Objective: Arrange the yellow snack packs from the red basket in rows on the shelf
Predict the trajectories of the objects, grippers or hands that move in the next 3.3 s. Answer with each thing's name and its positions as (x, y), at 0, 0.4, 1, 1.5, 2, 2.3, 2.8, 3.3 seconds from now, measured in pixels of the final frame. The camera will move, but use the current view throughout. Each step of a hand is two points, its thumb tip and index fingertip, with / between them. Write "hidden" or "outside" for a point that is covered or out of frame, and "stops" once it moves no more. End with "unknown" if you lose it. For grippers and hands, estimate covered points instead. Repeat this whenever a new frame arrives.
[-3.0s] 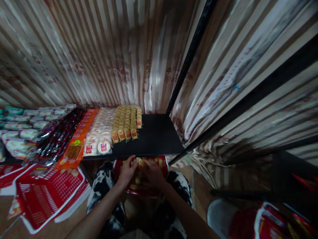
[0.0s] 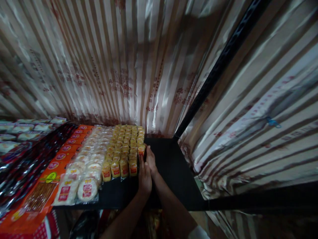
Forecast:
left hand: (145, 163)/(142, 156) (147, 170)/(143, 161) (146, 167)/(142, 158) stops
right hand: (149, 147)/(142, 144) (146, 149)/(144, 146) (144, 150)/(144, 150) (147, 149)/(145, 147) (145, 142)/(144, 142) (145, 140)/(143, 141) (148, 138)/(144, 137) (149, 142)/(147, 141)

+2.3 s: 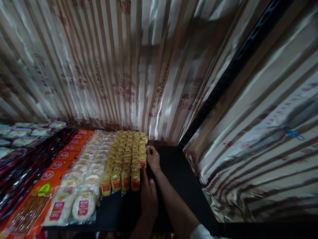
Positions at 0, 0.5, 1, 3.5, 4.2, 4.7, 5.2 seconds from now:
yellow snack pack: hidden hidden hidden hidden outside outside (151, 186)
right hand: (148, 148)/(145, 149) (152, 146)/(146, 144) (152, 151)/(150, 149) outside outside outside (154, 187)/(153, 180)

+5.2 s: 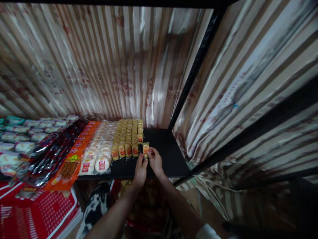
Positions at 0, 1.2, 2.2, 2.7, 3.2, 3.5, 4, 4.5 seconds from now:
yellow snack pack: (146, 149) (141, 142) stops
yellow snack pack: hidden hidden hidden hidden (140, 188) (142, 189) (145, 169) (145, 151)
left hand: (147, 159)/(145, 154) (144, 151)/(141, 146) unknown
right hand: (148, 152)/(148, 149) (143, 145)/(143, 143) (143, 201)/(140, 193) (145, 196)/(143, 190) (147, 188)/(145, 185) (146, 187)/(146, 180) (148, 175)/(149, 170) (147, 154)/(149, 151)

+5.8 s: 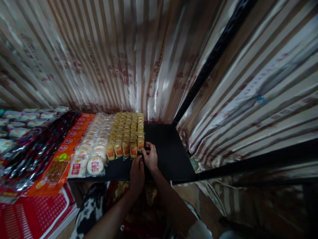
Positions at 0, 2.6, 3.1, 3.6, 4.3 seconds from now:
yellow snack pack: hidden hidden (145, 193) (146, 172) (144, 150)
left hand: (141, 162)/(143, 155) (138, 196)/(140, 196) (148, 204)/(145, 199) unknown
right hand: (144, 148)/(145, 142) (146, 200)/(145, 193) (146, 204)/(144, 192) (147, 177)/(147, 169) (145, 154)/(145, 149)

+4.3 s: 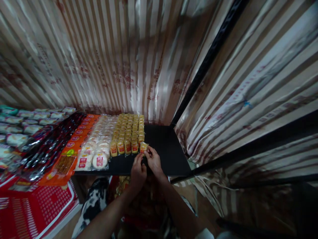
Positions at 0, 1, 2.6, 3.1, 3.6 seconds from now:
left hand: (143, 165)/(144, 155) (139, 160)/(141, 152) (145, 174)/(144, 170) (143, 178)/(144, 176) unknown
right hand: (145, 151)/(145, 147) (144, 150)/(146, 144) (142, 172)/(142, 171) (144, 180)/(142, 176) (144, 193)/(142, 185)

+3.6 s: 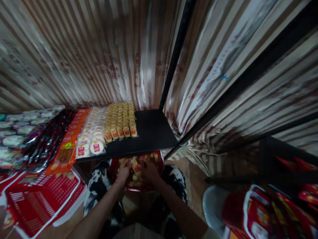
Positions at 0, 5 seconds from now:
yellow snack pack: (136, 167) (135, 106)
right hand: (140, 166)/(138, 161) (146, 169)/(141, 169)

